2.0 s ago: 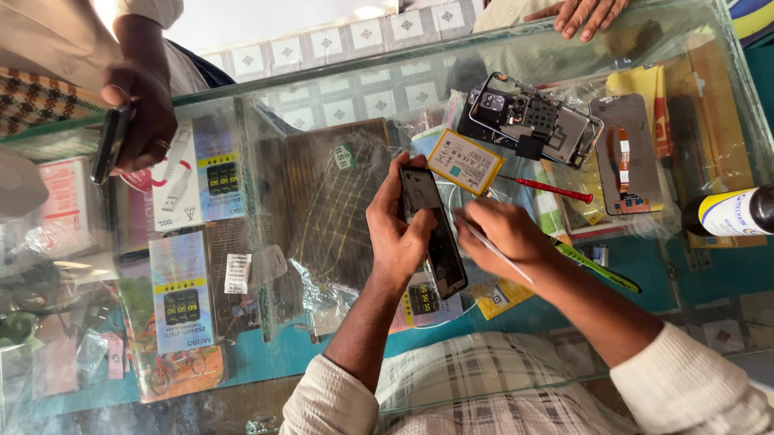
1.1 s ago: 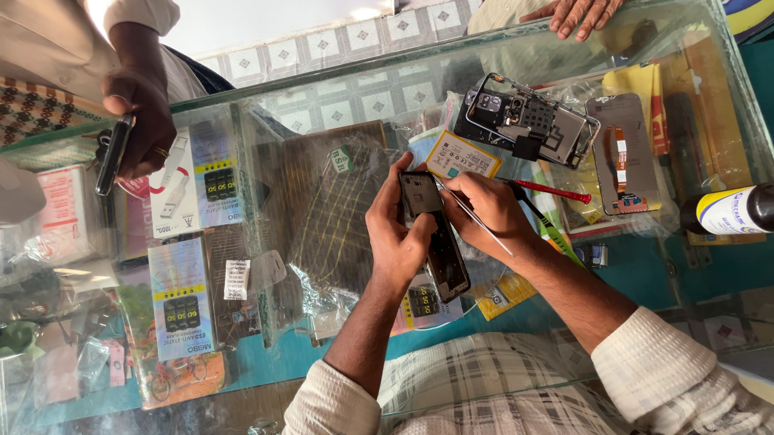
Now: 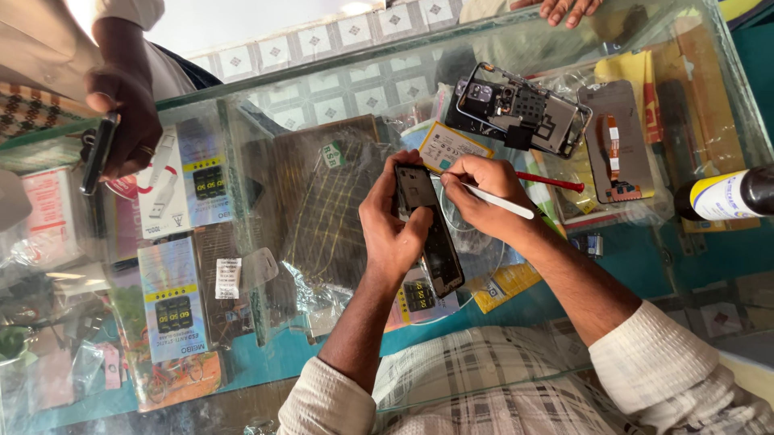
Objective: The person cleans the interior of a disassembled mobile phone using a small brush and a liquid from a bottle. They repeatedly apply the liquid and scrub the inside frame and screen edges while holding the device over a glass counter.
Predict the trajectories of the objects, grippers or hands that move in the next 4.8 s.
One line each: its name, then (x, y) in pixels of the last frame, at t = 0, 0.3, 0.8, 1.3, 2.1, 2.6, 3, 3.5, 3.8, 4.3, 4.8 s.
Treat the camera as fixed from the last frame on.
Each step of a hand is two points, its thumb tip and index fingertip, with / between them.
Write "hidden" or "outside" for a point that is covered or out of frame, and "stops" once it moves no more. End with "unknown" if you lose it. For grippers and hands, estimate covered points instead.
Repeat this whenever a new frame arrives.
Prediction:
black phone frame: (428, 230) (429, 231) (430, 230) (431, 233) (435, 242) (434, 242) (435, 242) (436, 242) stops
metal tweezers: (486, 196) (506, 227) (541, 297) (504, 210) (518, 204) (515, 198) (509, 189) (506, 184) (501, 184) (498, 167) (514, 174)
left hand: (419, 209)/(408, 155) (416, 209)/(405, 153) (416, 211)/(411, 158) (420, 219)/(422, 156) (427, 226)/(433, 165) (428, 226)/(433, 165) (428, 227)/(433, 164) (428, 227)/(434, 165) (426, 228)/(432, 165) (427, 228)/(430, 165) (432, 221)/(433, 166)
right hand: (445, 181)/(450, 183) (459, 215)/(464, 220) (485, 281)/(487, 286) (470, 204)/(459, 180) (480, 190)/(484, 178) (475, 196)/(484, 187) (474, 191)/(479, 180) (471, 190)/(475, 175) (466, 188)/(471, 173) (466, 184)/(470, 174) (474, 180)/(478, 174)

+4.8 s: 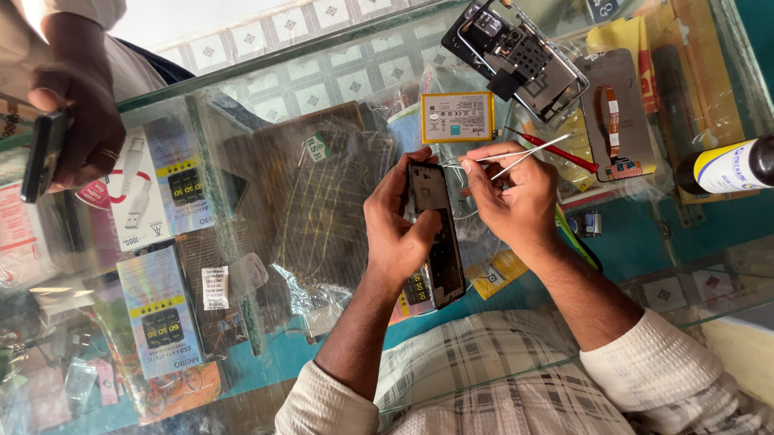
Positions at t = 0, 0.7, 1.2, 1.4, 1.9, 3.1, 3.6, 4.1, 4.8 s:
metal tweezers: (509, 155) (498, 160) (504, 178) (506, 185) (512, 209) (513, 156) stops
right hand: (468, 164)/(471, 158) (461, 172)/(466, 161) (464, 188)/(468, 179) (466, 193)/(467, 184) (471, 215)/(474, 207) (473, 169)/(476, 161) stops

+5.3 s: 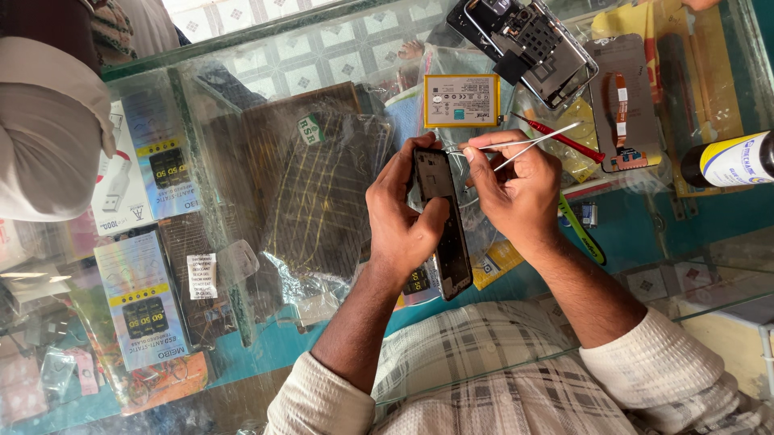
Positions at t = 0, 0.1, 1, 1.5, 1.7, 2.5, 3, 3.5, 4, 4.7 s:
metal tweezers: (514, 143) (512, 142) (515, 143) (515, 144) (513, 143) (516, 160) (522, 194) (537, 223) (546, 242) (555, 297)
right hand: (468, 153)/(472, 146) (467, 153)/(472, 145) (470, 152)/(474, 144) (470, 153)/(475, 146) (469, 152)/(474, 145) (470, 170)/(472, 163) (478, 200)/(479, 191) (487, 228)/(490, 219) (494, 243)/(496, 233) (499, 285)/(505, 265)

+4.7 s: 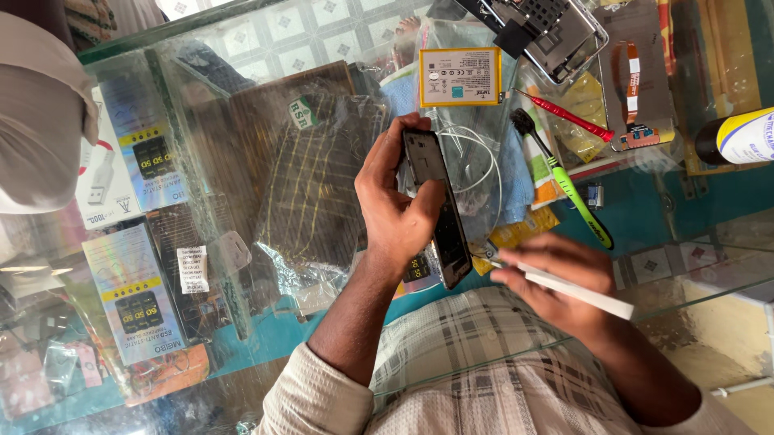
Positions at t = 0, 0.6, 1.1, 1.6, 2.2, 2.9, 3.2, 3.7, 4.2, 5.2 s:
metal tweezers: (559, 284) (542, 322) (538, 325) (532, 330) (522, 289) (512, 234) (492, 146) (520, 137) (516, 147) (509, 153)
left hand: (424, 178)/(416, 118) (423, 182)/(415, 122) (423, 183)/(417, 121) (419, 184)/(414, 126) (416, 184)/(410, 125) (421, 191)/(417, 134) (423, 192)/(421, 136) stops
right hand: (500, 273)/(506, 251) (508, 297)/(510, 281) (502, 297)/(502, 279) (498, 294)/(500, 278) (480, 256)/(488, 246) (468, 205)/(471, 191) (467, 187)/(468, 180) (475, 145)/(466, 136) (470, 146)/(461, 131) (472, 149)/(463, 139)

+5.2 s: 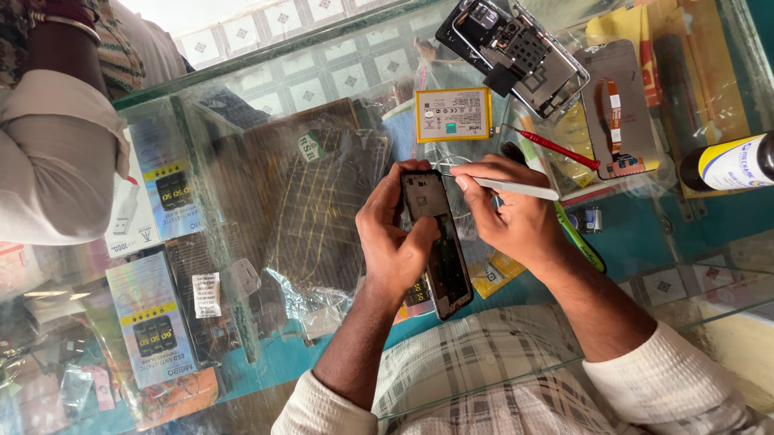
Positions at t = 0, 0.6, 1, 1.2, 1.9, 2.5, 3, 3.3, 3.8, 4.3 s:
black phone frame: (437, 244) (438, 243) (436, 243) (415, 233) (408, 315) (414, 327) stops
metal tweezers: (501, 185) (509, 230) (557, 303) (583, 292) (534, 293) (535, 319) (535, 323) (537, 332) (523, 324) (514, 321)
left hand: (422, 222)/(421, 167) (422, 219)/(418, 168) (419, 221)/(417, 168) (405, 220)/(386, 158) (448, 325)/(355, 286) (467, 340)/(394, 298) (468, 341)/(413, 298) (468, 347)/(446, 306) (465, 345)/(451, 310) (470, 351)/(428, 303)
right hand: (466, 181)/(457, 172) (471, 224)/(468, 215) (506, 301)/(497, 288) (527, 276)/(524, 255) (497, 274)/(502, 247) (486, 294)/(487, 279) (485, 297)/(483, 281) (488, 301)/(489, 289) (485, 296)/(488, 283) (470, 297)/(467, 280)

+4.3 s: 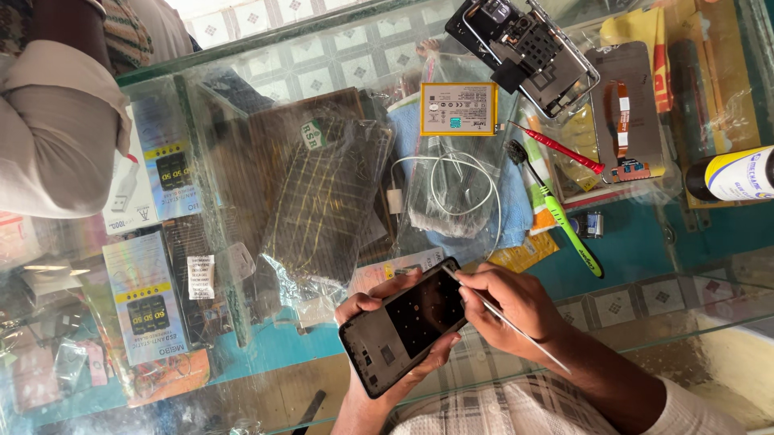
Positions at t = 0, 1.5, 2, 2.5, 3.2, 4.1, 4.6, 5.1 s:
black phone frame: (405, 326) (398, 265) (401, 268) (400, 267) (401, 266) (407, 253) (407, 234) (409, 223)
metal tweezers: (507, 320) (463, 287) (426, 258) (418, 245) (550, 287) (488, 301) (488, 301) hidden
left hand: (460, 348)/(421, 298) (380, 241)/(362, 201) (384, 240)/(365, 200) (383, 241)/(366, 201) (385, 239)/(369, 198) (390, 220)/(369, 183) (391, 212)/(372, 172) (395, 201)/(379, 161)
right hand: (464, 295)/(462, 277) (430, 258)/(434, 248) (407, 227)/(409, 215) (402, 222)/(404, 210) (526, 255)/(520, 223) unknown

